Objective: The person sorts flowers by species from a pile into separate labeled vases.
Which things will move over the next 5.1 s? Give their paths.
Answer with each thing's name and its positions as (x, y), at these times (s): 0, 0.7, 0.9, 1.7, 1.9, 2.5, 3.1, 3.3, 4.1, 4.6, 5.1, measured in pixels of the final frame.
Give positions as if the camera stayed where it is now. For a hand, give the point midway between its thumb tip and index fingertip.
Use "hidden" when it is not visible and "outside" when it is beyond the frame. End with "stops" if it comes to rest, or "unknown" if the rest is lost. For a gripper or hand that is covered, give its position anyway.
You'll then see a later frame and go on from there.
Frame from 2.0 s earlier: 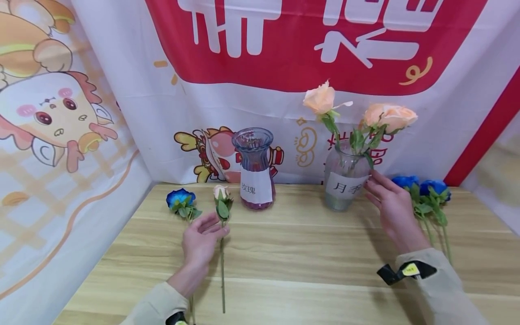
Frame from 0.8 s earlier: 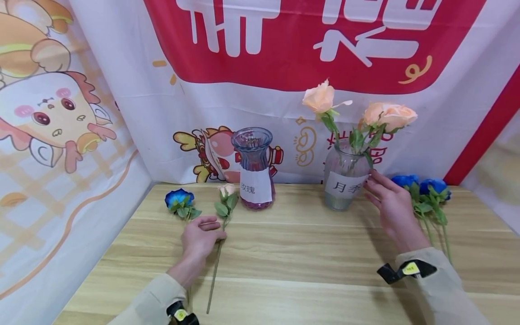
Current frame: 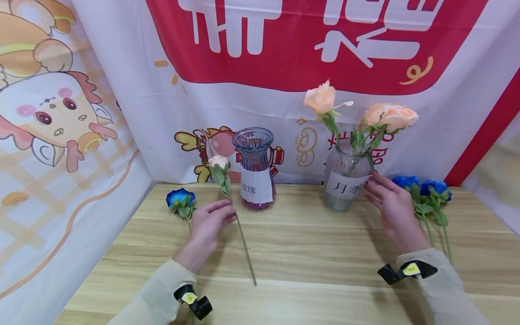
peach rose: (223, 181) (217, 160) (217, 162) (227, 161) (230, 158) (246, 139) (254, 132) (252, 130) (258, 121) (294, 113) (333, 120)
left hand: (230, 204) (246, 176) (250, 172) (267, 153) (269, 150) (283, 138) (290, 133) (287, 131) (293, 128) (321, 131) (334, 143)

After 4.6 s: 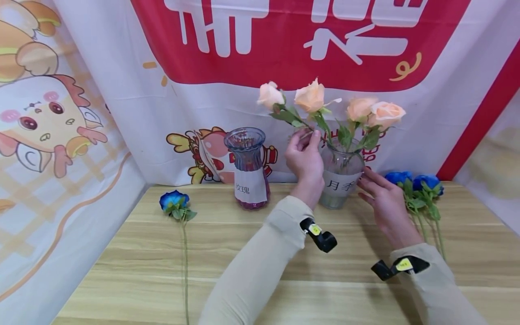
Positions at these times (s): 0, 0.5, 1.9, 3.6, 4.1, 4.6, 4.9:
peach rose: (285, 112) (323, 118) (326, 124) stops
left hand: (312, 129) (325, 141) (229, 135) stops

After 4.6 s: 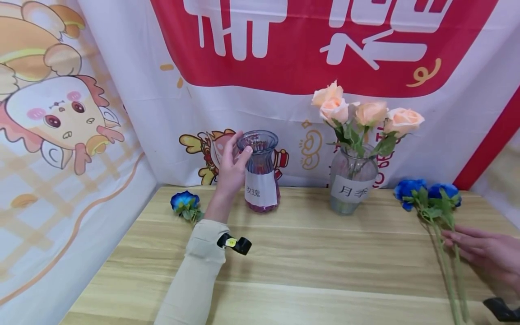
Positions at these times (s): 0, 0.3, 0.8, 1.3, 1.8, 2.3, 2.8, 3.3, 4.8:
blue rose: (447, 210) (449, 205) (449, 192) (447, 188) (444, 201) (425, 207) (398, 208) (374, 206) (347, 153)
right hand: (438, 223) (448, 218) (436, 199) (415, 198) (393, 204) (364, 206) (341, 186) (323, 181) (296, 144)

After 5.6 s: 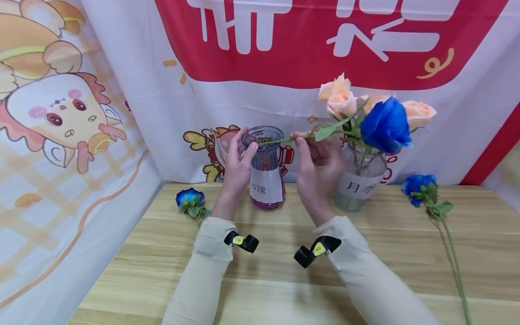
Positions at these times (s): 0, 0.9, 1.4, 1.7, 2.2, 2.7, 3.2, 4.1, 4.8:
blue rose: (351, 128) (300, 99) (277, 105) (280, 121) stops
blue rose: (431, 204) (431, 204) (431, 204) (431, 204) (431, 204) (431, 204) (431, 204) (446, 208) (439, 202)
right hand: (301, 132) (276, 126) (270, 127) (274, 130) (303, 160) (353, 188) (405, 204) (451, 225) unknown

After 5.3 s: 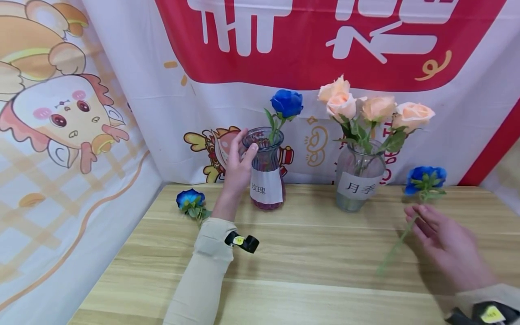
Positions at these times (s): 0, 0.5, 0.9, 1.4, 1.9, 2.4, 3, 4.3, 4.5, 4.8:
blue rose: (425, 192) (429, 182) (449, 185) (441, 208) (418, 199) (410, 182) (392, 167) (375, 142) (376, 138) (376, 135)
right hand: (416, 204) (415, 198) (410, 193) (383, 188) (364, 177) (360, 160) (342, 145) (322, 128) stops

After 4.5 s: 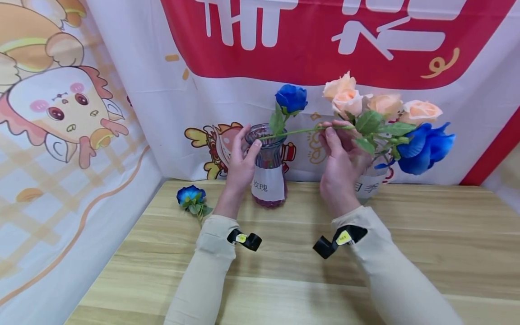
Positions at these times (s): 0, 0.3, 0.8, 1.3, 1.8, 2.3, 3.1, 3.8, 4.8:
blue rose: (383, 136) (383, 133) (384, 126) (357, 130) (329, 132) (309, 117) (289, 124) stops
left hand: (250, 132) (250, 132) (250, 132) (250, 132) (250, 132) (250, 132) (250, 132) (250, 132) (201, 171)
right hand: (327, 123) (327, 122) (325, 119) (299, 125) (282, 130) (281, 132) (285, 159) (279, 172) (280, 172)

